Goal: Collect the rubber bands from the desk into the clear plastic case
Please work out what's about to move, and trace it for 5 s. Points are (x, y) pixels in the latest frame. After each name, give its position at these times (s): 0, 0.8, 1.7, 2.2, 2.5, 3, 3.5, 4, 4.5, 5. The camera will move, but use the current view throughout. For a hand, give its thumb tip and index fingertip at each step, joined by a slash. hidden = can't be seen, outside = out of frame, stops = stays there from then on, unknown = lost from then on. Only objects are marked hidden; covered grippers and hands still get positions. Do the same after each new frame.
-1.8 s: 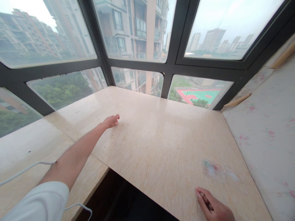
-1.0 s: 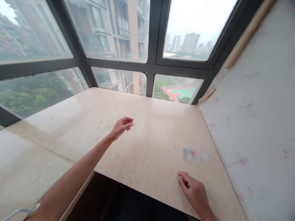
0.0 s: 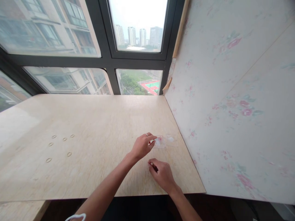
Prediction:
yellow rubber band: (54, 136) (54, 136) (54, 136) (52, 138) (54, 138) (64, 135) (81, 145) (139, 137) (157, 141) hidden
left hand: (154, 141)/(158, 140) (116, 154)/(118, 154) (104, 163)/(100, 167) (99, 161)/(101, 163) (101, 161)/(103, 163) (101, 158)/(105, 158) (99, 155)/(104, 155) (101, 156)/(104, 155) stops
right hand: (151, 164)/(148, 165) (147, 164)/(147, 166) (50, 144)/(50, 143) (52, 140)/(57, 140) (57, 139)/(58, 140) (63, 136)/(64, 136) (80, 144)/(85, 143) (138, 138)/(141, 138) (158, 141)/(159, 141) (161, 145)/(162, 145)

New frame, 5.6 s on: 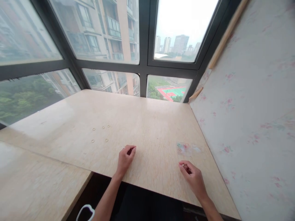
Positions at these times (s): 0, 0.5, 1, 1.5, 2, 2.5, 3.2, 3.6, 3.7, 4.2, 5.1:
yellow rubber band: (93, 141) (92, 142) (92, 142) (91, 142) (110, 133) (158, 138) (190, 146) hidden hidden hidden hidden
left hand: (135, 148)/(136, 148) (102, 137)/(103, 136) (91, 143)/(92, 143) (92, 141)/(92, 143) (111, 131)/(108, 133) (159, 134)/(156, 137) (190, 146)/(192, 148) (183, 145)/(185, 145) (179, 144)/(180, 145) (145, 155)/(146, 157) unknown
right hand: (180, 165)/(179, 166) (179, 167)/(180, 167) (179, 168)/(180, 167) (179, 168)/(180, 167) (180, 167)/(180, 167) (180, 165)/(178, 166) (182, 166)/(178, 165) (182, 166)/(179, 165) (182, 166)/(179, 165) (177, 163)/(176, 165) (107, 146)/(106, 144)

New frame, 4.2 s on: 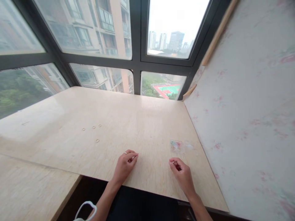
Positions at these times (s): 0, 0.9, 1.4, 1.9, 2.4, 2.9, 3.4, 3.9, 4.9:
yellow rubber band: (97, 141) (99, 144) (100, 147) (110, 146) (135, 142) (174, 145) hidden hidden hidden
right hand: (170, 162)/(169, 163) (98, 147)/(97, 145) (100, 148)/(100, 148) (109, 151)/(108, 151) (131, 145)/(135, 145) (175, 144)/(176, 147) (185, 147)/(186, 149) (185, 157)/(185, 158) (181, 164)/(180, 161)

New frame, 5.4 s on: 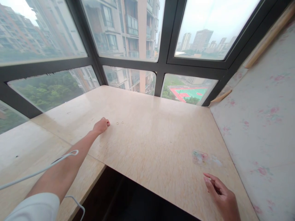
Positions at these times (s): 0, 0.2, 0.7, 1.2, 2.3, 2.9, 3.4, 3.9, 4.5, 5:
yellow rubber band: (109, 124) (109, 124) (140, 125) (193, 142) (212, 157) hidden hidden hidden hidden hidden
left hand: (109, 124)/(109, 126) (109, 125)/(109, 125) (142, 124)/(139, 122) (194, 142)/(189, 143) (210, 158)/(213, 159) (190, 174)/(192, 172) unknown
right hand: (206, 180)/(204, 177) (206, 180)/(205, 176) (207, 180)/(203, 176) (209, 179)/(204, 175) (210, 178)/(204, 176) (208, 178)/(204, 176) (164, 161)/(162, 156) (120, 140)/(120, 137) (122, 125)/(123, 124) (125, 127)/(125, 127)

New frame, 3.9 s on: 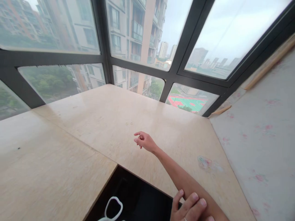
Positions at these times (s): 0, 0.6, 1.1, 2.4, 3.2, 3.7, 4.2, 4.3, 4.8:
yellow rubber band: (131, 124) (131, 124) (134, 126) (204, 153) hidden hidden hidden hidden hidden
left hand: (205, 216)/(209, 218) (162, 180)/(165, 183) (162, 182)/(165, 183) (165, 178)/(167, 176) (165, 177)/(166, 174) (160, 164)/(159, 164) (129, 124)/(129, 123) (128, 124)/(128, 123) (127, 125)/(126, 126)
right hand: (135, 140)/(134, 137) (132, 126)/(132, 125) (135, 128)/(135, 128) (205, 155)/(206, 158) (222, 166)/(221, 169) (222, 178)/(223, 180) (219, 190)/(220, 192) (218, 190)/(219, 191) (217, 190)/(217, 191)

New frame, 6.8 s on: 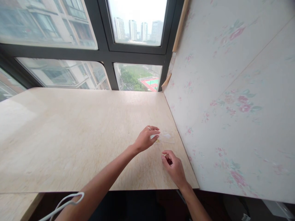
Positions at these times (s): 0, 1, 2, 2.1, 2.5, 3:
clear plastic case lid: (166, 136) (166, 136) (164, 136) (160, 138) (148, 151) (143, 163)
left hand: (158, 136)/(161, 134) (128, 173)/(134, 170) (128, 171)/(133, 170) (129, 171)/(134, 167) (141, 175)/(130, 149) (139, 173)/(133, 153)
right hand: (163, 156)/(162, 155) (167, 148)/(168, 142) (161, 141)/(168, 122) (160, 146)/(165, 125) (160, 152)/(148, 138) (151, 173)/(147, 145)

